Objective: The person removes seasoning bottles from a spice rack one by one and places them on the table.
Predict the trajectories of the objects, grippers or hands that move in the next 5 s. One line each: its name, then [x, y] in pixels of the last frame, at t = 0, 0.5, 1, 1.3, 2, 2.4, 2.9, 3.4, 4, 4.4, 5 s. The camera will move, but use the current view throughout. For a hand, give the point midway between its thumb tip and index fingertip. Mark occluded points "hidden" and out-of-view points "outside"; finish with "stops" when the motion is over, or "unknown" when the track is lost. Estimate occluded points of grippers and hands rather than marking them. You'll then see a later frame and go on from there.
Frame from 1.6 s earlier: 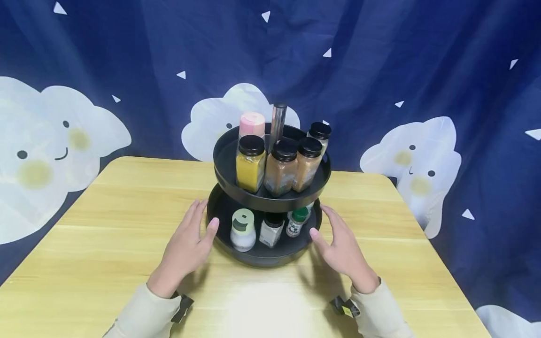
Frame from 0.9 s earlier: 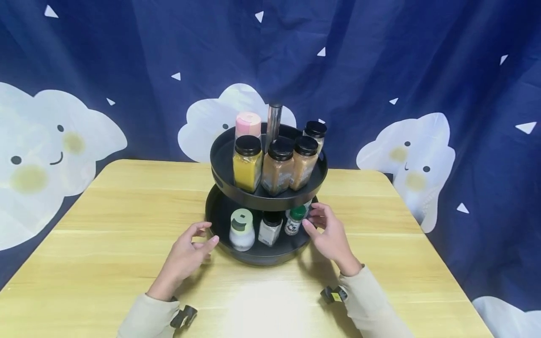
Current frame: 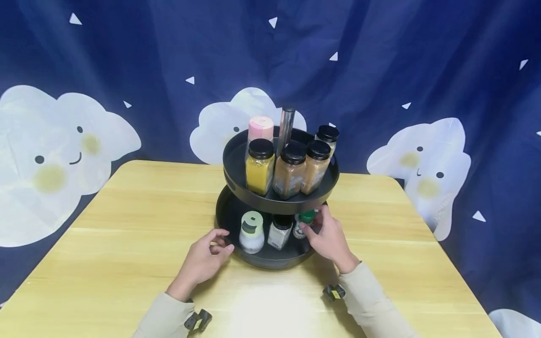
small spice bottle with green cap: [304, 223] [304, 224] [304, 224] [305, 223] [306, 223] [309, 223] [312, 222] [316, 220] [320, 219] [322, 218] [326, 216]
right hand: [304, 220] [303, 219] [303, 219] [305, 219] [306, 219] [309, 218] [312, 217] [315, 214] [319, 213] [322, 212] [327, 210]

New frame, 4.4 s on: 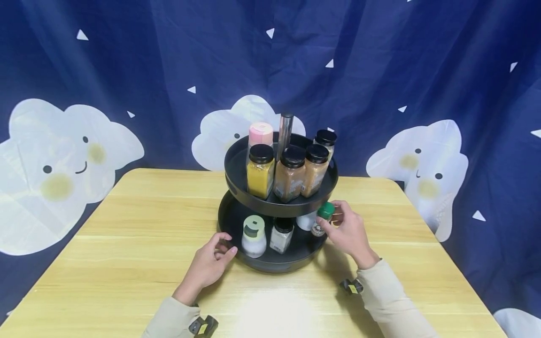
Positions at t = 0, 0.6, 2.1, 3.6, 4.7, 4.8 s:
small spice bottle with green cap: [323, 220] [326, 218] [335, 213] [345, 212] [345, 216] [345, 216]
right hand: [323, 214] [327, 212] [338, 207] [349, 206] [348, 210] [348, 211]

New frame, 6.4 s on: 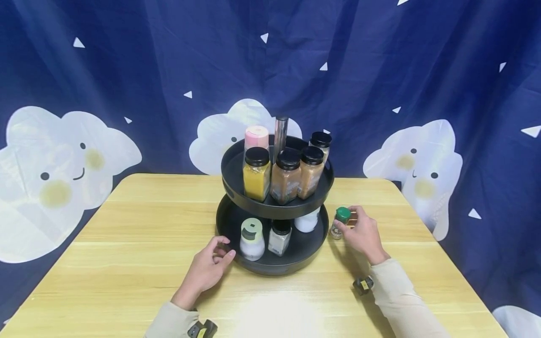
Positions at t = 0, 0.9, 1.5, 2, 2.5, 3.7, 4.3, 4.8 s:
right hand: [341, 217] [341, 217] [342, 217] [343, 215] [346, 210] [321, 214] [297, 227] [283, 230]

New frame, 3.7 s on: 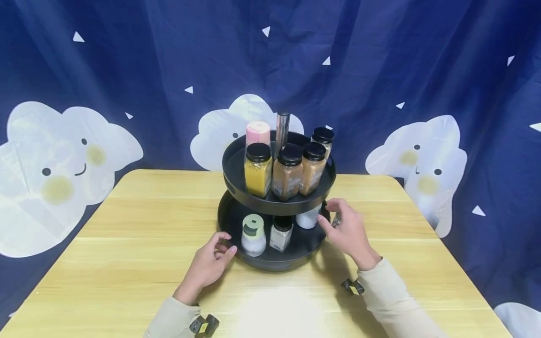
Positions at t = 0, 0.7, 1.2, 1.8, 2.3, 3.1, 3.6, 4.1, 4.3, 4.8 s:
right hand: [323, 211] [298, 224] [284, 227] [280, 224] [280, 224] [282, 223] [284, 222] [285, 222] [286, 225] [291, 224]

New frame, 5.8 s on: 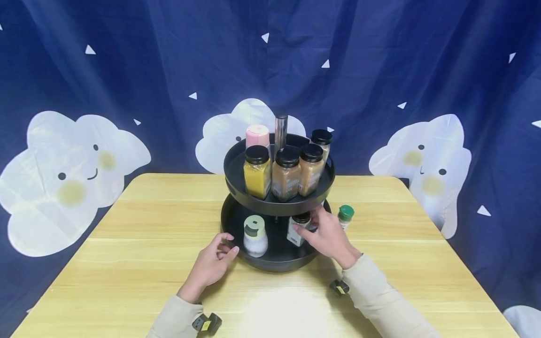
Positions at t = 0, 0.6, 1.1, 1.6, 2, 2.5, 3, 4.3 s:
black-lidded glass jar of pale seasoning: [298, 228] [305, 226] [312, 225] [318, 223] [321, 221] [327, 220] [335, 220] [353, 222]
right hand: [300, 221] [307, 220] [313, 217] [319, 215] [323, 213] [330, 212] [339, 212] [359, 214]

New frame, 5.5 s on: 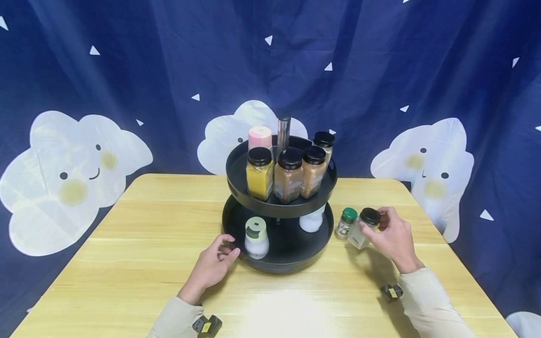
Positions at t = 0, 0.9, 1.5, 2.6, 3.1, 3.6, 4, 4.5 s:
left hand: [235, 248] [235, 248] [235, 248] [238, 250] [271, 276] [267, 275] [254, 264] [239, 251]
right hand: [370, 220] [371, 221] [369, 222] [370, 219] [379, 216] [385, 213] [370, 217] [359, 215]

